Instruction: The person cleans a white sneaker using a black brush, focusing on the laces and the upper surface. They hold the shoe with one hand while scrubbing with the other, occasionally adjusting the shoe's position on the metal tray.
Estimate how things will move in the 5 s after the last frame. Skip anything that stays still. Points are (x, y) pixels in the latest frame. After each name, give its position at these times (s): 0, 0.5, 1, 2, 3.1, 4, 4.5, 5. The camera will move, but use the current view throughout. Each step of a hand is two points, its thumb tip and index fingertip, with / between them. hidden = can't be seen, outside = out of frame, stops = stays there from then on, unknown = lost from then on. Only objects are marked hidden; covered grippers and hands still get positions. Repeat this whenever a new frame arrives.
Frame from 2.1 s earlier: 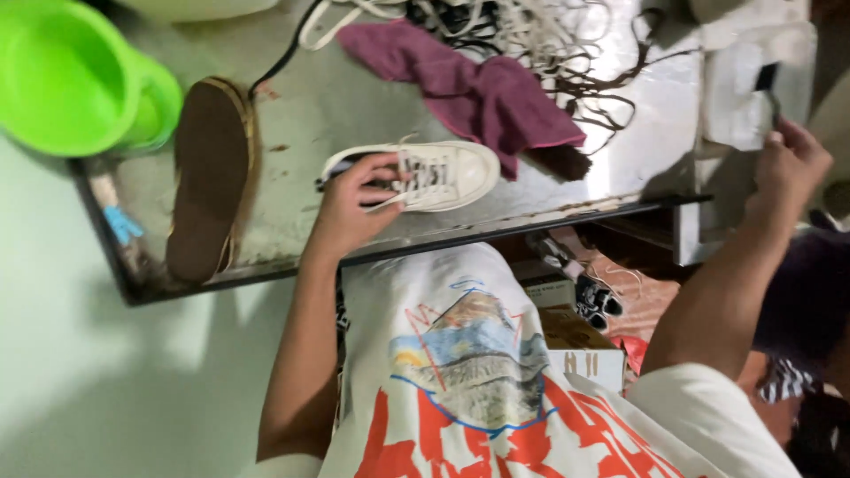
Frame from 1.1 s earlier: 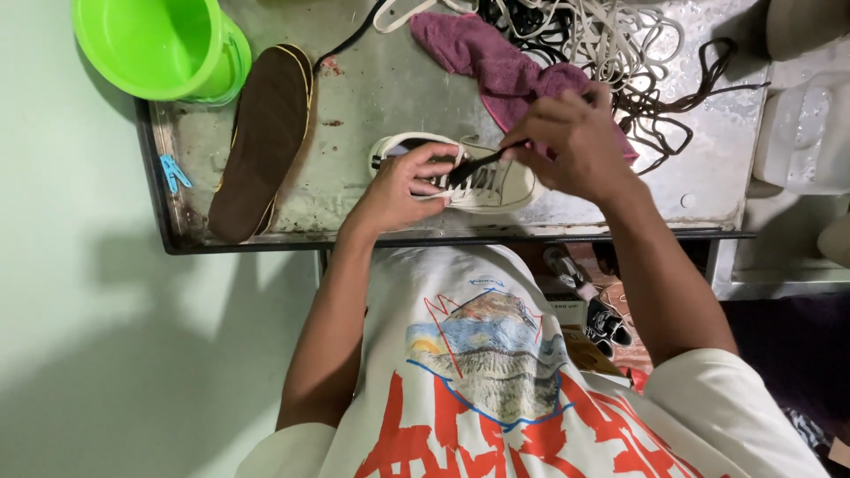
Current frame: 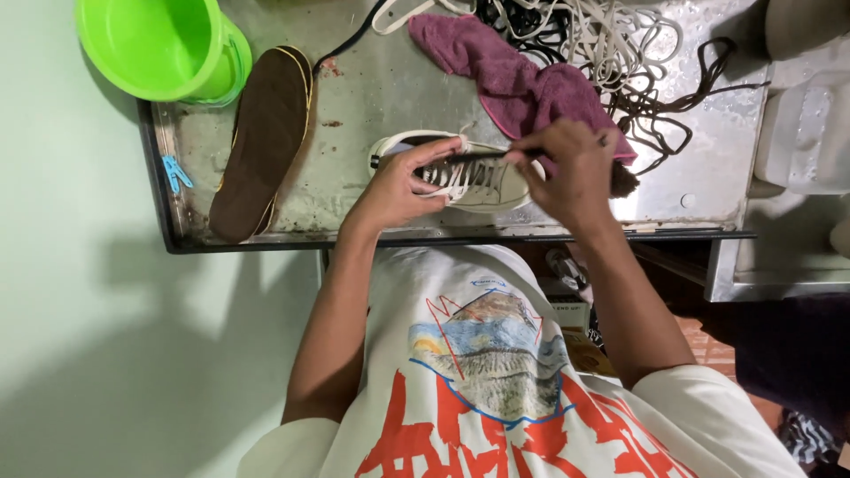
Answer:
thin black brush: (489, 155) (500, 151) (495, 165) (500, 155) (507, 162) (492, 158) (492, 168) (497, 171)
left hand: (446, 203)/(458, 142) (445, 203)/(460, 143) (447, 204)/(461, 143) (447, 203)/(461, 141) (448, 186)/(458, 141) stops

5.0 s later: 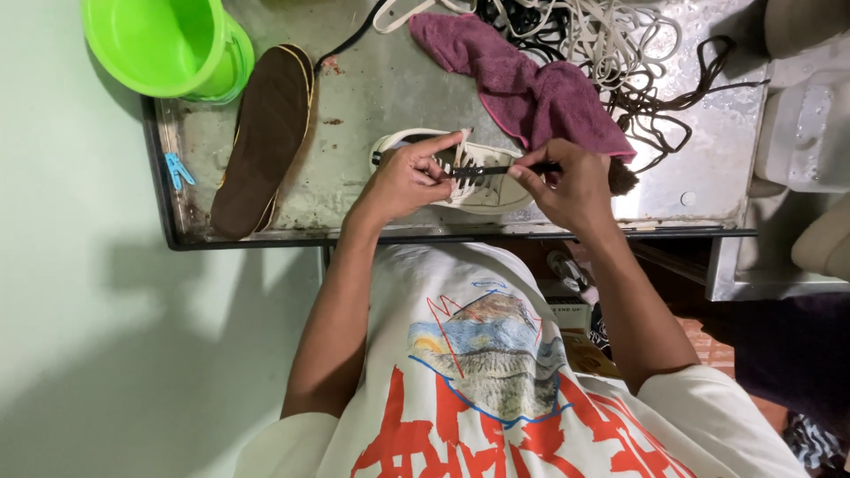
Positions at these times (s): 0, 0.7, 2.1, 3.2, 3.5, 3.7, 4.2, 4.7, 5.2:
thin black brush: (497, 170) (496, 171) (493, 168) (503, 153) (494, 156) (493, 159) (535, 155) (499, 158) (501, 173)
right hand: (517, 171)/(524, 163) (517, 170)/(525, 163) (509, 171)/(515, 162) (511, 162)/(520, 158) (510, 161)/(520, 159) (506, 169)/(516, 166) (546, 161)/(555, 160) (516, 168)/(526, 164) (511, 182)/(521, 179)

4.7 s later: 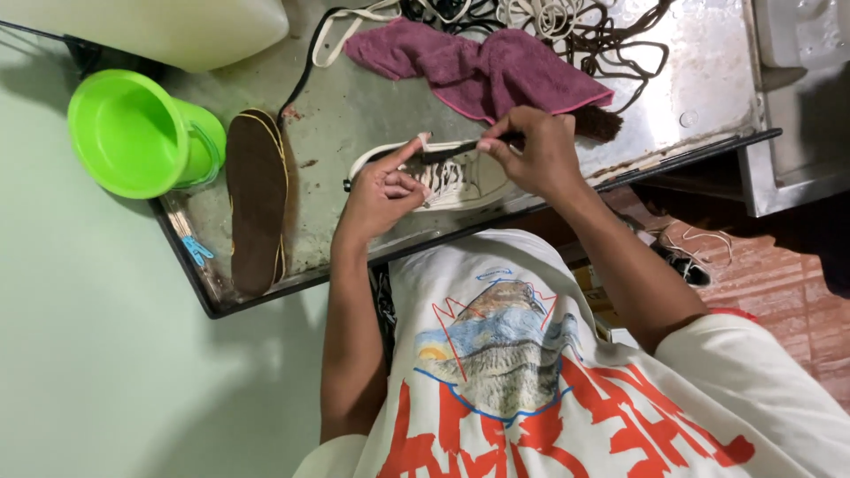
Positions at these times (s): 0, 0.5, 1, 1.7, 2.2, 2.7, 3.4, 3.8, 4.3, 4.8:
thin black brush: (462, 147) (466, 163) (454, 178) (468, 163) (470, 150) (466, 156) (455, 178) (470, 139) (468, 143) (698, 53)
right hand: (483, 151)/(490, 144) (479, 168)/(488, 162) (468, 176)/(481, 171) (477, 164)/(491, 159) (477, 159)/(491, 151) (475, 160)/(484, 150) (469, 169)/(478, 162) (481, 144)/(491, 139) (481, 148)/(489, 142) (694, 51)/(699, 50)

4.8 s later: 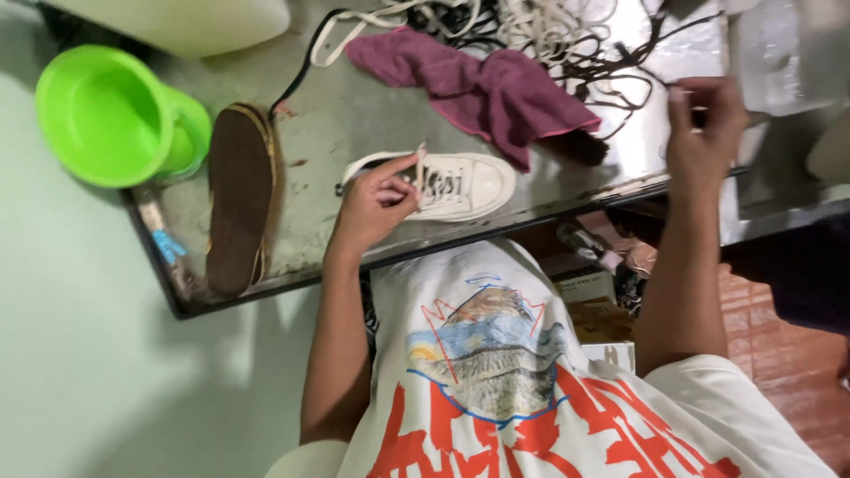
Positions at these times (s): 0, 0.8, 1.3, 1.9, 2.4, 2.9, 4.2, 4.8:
thin black brush: (677, 93) (817, 83) (684, 75) (445, 182) (448, 181) (454, 179) (449, 175) (444, 174)
right hand: (674, 90)/(678, 90) (822, 122)/(827, 93) (705, 89)/(707, 89) (457, 172)/(469, 164) (465, 171)/(477, 164) (470, 167)/(484, 160) (467, 165)/(476, 155) (456, 169)/(467, 159)

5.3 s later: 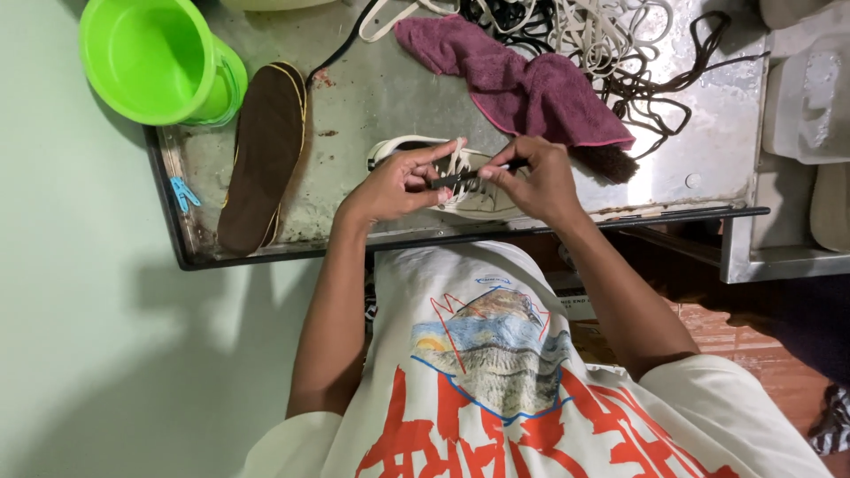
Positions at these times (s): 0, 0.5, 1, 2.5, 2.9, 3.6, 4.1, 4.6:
thin black brush: (473, 175) (479, 176) (487, 172) (490, 158) (489, 169) (485, 168) (492, 160) (497, 171)
right hand: (483, 171)/(495, 163) (494, 172)/(505, 164) (500, 168)/(513, 158) (503, 160)/(519, 155) (497, 170)/(513, 165) (507, 166)/(519, 161) (511, 162)/(522, 159) (517, 170)/(532, 166)

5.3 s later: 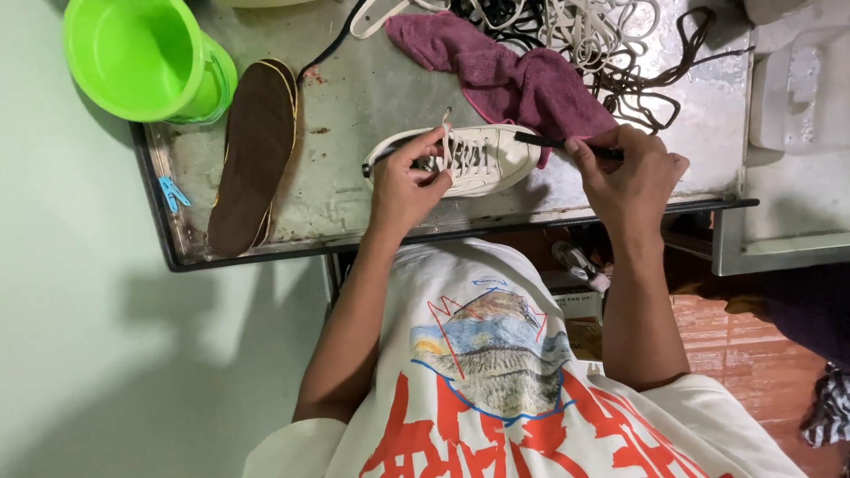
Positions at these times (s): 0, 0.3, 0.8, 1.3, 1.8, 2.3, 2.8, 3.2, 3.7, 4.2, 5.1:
thin black brush: (560, 145) (558, 148) (535, 175) (542, 194) (680, 184) outside (837, 139) (606, 144) (494, 157) (486, 158) (534, 153)
left hand: (444, 174)/(444, 125) (447, 176)/(442, 151) (457, 194)/(442, 153) (463, 205)/(440, 133) (461, 175)/(447, 140) (452, 159)/(443, 143) (452, 158)/(443, 134) (452, 164)/(447, 136) (457, 168)/(453, 141) (458, 169)/(450, 149) (457, 164)/(446, 148)
right hand: (572, 144)/(591, 146) (570, 144)/(586, 148) (541, 173)/(559, 173) (552, 193)/(571, 195) (686, 214)/(699, 203) outside outside (613, 143)/(622, 132) (512, 154)/(518, 149) (516, 149)/(522, 145) (554, 159)/(559, 154)

